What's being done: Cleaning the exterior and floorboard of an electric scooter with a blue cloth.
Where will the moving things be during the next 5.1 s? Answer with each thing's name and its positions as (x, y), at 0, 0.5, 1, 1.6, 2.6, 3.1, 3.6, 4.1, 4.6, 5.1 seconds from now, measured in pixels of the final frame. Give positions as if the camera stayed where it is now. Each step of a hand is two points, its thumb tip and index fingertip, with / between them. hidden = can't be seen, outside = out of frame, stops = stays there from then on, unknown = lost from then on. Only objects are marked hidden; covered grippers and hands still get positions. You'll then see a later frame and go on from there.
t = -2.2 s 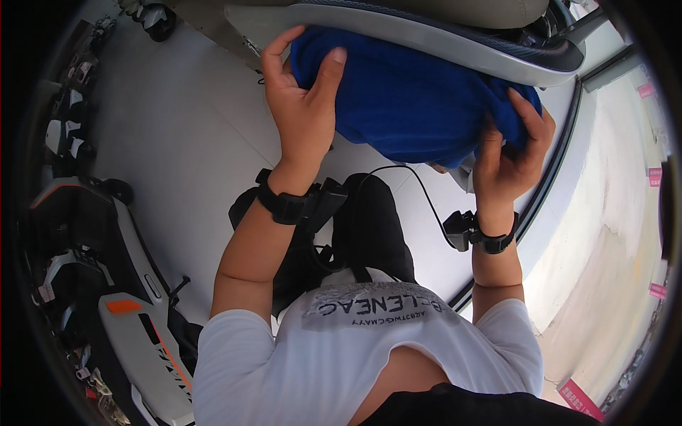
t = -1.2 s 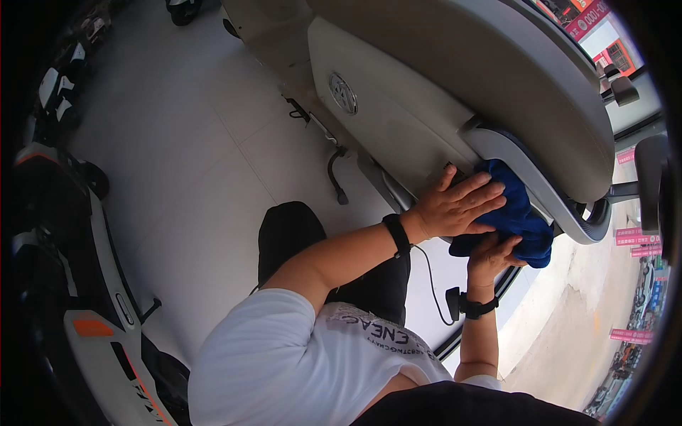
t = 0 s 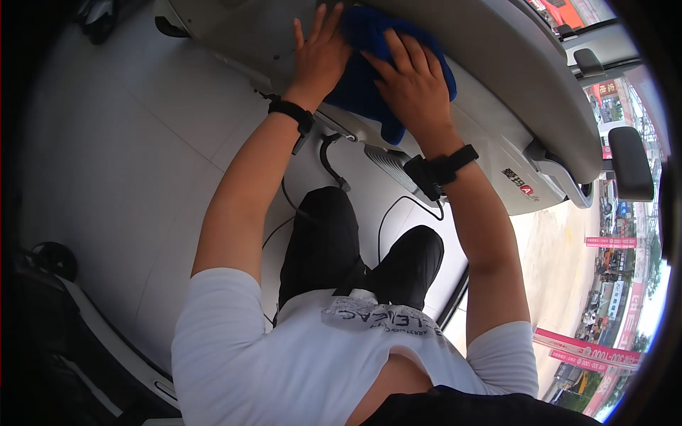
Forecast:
blue cloth: (373, 69) (352, 111) (357, 189) (383, 163) (352, 175) (411, 214) (468, 197) (489, 193) (487, 157) (509, 169)
left hand: (344, 50)/(347, 22) (319, 93)/(318, 89) (333, 119)/(325, 122) (336, 132)/(334, 116) (340, 139)/(360, 124) (356, 173)/(363, 175) (404, 177)/(408, 160) (416, 121)/(430, 116) (460, 91)/(484, 76) (498, 163)/(520, 134)
right hand: (383, 79)/(368, 53) (396, 127)/(382, 102) (391, 181)/(390, 163) (439, 165)/(435, 157) (378, 214)/(350, 218) (440, 194)/(423, 194) (501, 213)/(494, 218) (532, 227)/(537, 212) (506, 182)/(534, 187) (519, 173)/(548, 183)

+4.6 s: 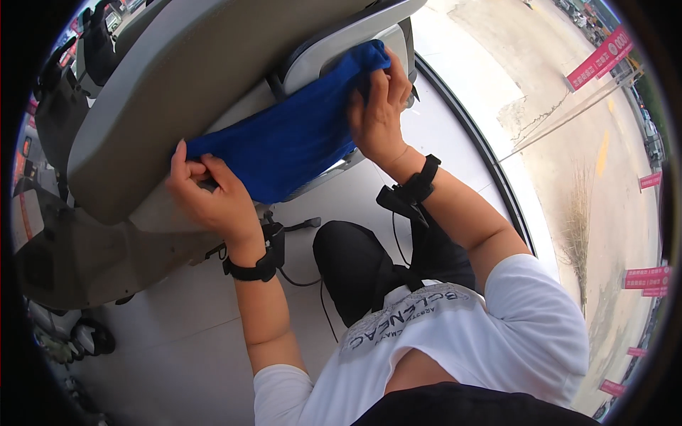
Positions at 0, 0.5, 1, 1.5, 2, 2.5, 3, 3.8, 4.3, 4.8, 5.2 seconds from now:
blue cloth: (290, 136) (321, 101) (334, 138) (315, 115) (325, 134) (307, 199) (216, 172) (243, 189) (190, 192) (232, 202) (171, 201)
left hand: (203, 158)/(180, 140) (312, 112)/(261, 93) (317, 159)/(294, 148) (317, 128)/(269, 106) (284, 174)/(287, 159) (235, 212)/(226, 205) (169, 196)/(168, 185) (245, 197)/(205, 201) (182, 209)/(148, 206) (223, 210)/(187, 216) (152, 210)/(122, 205)
right hand: (352, 93)/(369, 62) (341, 77)/(373, 36) (339, 131)/(353, 94) (342, 95)/(370, 46) (386, 115)/(380, 103) (352, 125)/(345, 108) (261, 131)/(229, 129) (286, 176)/(255, 183) (229, 182)/(186, 186) (272, 182)/(236, 201) (200, 184)/(155, 190)

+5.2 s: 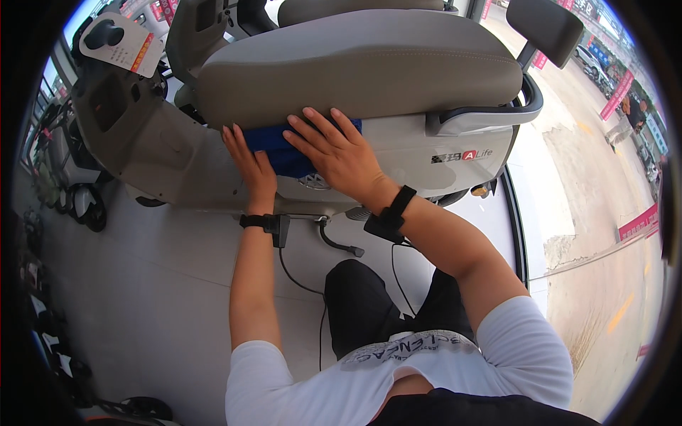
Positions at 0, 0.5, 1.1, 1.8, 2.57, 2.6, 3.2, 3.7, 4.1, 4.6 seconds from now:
blue cloth: (286, 151) (338, 199) (317, 165) (358, 195) (393, 198) (392, 198) (435, 170) (447, 166) (438, 189) (392, 210)
left hand: (259, 147)/(237, 125) (322, 207)/(300, 189) (295, 178)/(269, 161) (340, 203)/(318, 189) (371, 207)/(373, 196) (372, 208)/(375, 197) (417, 182)/(434, 167) (437, 174)/(453, 156) (415, 199)/(430, 191) (367, 218)/(384, 209)
right hand: (319, 155)/(288, 132) (383, 203)/(354, 199) (359, 172)/(332, 154) (405, 200)/(385, 191) (430, 201)/(417, 193) (432, 201)/(418, 194) (467, 173)/(469, 154) (480, 160)/(482, 144) (472, 182)/(468, 177) (419, 215)/(410, 206)

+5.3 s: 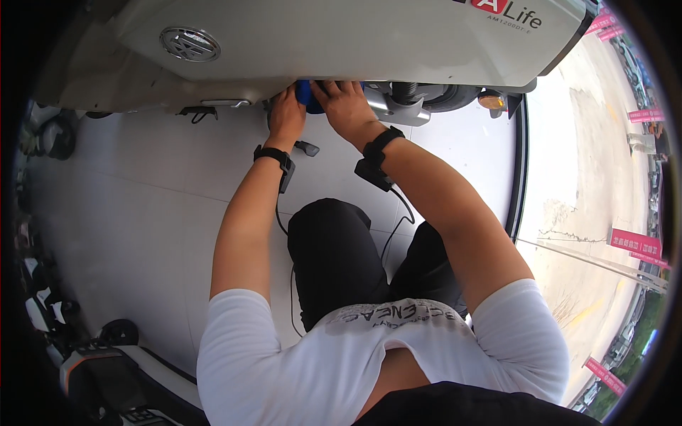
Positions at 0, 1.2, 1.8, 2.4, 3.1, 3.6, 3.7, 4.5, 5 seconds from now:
blue cloth: (309, 96) (391, 117) (328, 104) (385, 121) (462, 85) (425, 92) (454, 89) (375, 15) outside
left hand: (303, 93)/(295, 76) (382, 139)/(406, 134) (306, 108)/(329, 95) (351, 128)/(371, 113) (414, 102)/(431, 97) (380, 105)/(393, 100) (408, 103)/(420, 96) (324, 58)/(354, 33) (289, 31)/outside
right hand: (332, 100)/(313, 79) (422, 136)/(408, 131) (358, 115)/(343, 107) (422, 127)/(405, 124) (483, 100)/(486, 92) (465, 113)/(457, 103) (483, 115)/(476, 101) (440, 59)/(435, 30) (388, 16)/outside

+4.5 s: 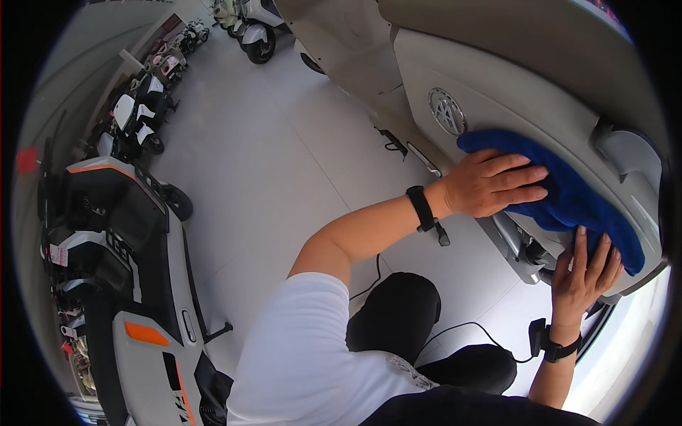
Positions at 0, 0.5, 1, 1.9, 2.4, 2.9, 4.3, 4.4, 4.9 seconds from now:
blue cloth: (559, 192) (540, 146) (500, 153) (471, 136) (494, 177) (485, 132) (500, 224) (528, 200) (571, 211)
left hand: (515, 195)/(542, 195) (512, 163)/(535, 137) (478, 156)/(491, 141) (455, 150)/(453, 126) (483, 198)/(475, 163) (480, 154)/(473, 124) (472, 219)/(490, 222) (494, 203)/(512, 202) (526, 193)/(547, 167)
right hand: (573, 246)/(582, 226) (565, 200)/(567, 169) (519, 205)/(511, 175) (483, 165)/(458, 138) (510, 206)/(497, 184) (502, 169)/(484, 142) (521, 266)/(513, 241) (551, 263)/(547, 237) (582, 260)/(588, 241)

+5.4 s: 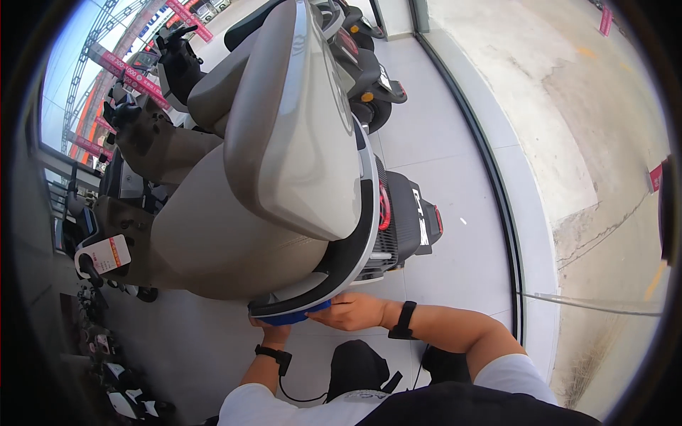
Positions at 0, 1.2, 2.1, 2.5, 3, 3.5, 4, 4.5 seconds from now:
blue cloth: (288, 316) (263, 38) (292, 144) (291, 108) (257, 85) (305, 116) (305, 129) (307, 168)
left hand: (284, 305)/(274, 297) (247, 199)/(198, 84) (285, 156)/(304, 197) (314, 152)/(260, 153) (253, 137)/(223, 133) (299, 107)/(248, 126) (273, 144)/(284, 156) (285, 160)/(326, 190)
right hand: (332, 316)/(312, 313) outside (270, 127)/(294, 124) (293, 79)/(279, 92) (292, 46)/(273, 65) (283, 117)/(288, 127) (290, 109)/(311, 119) (277, 140)/(309, 141)

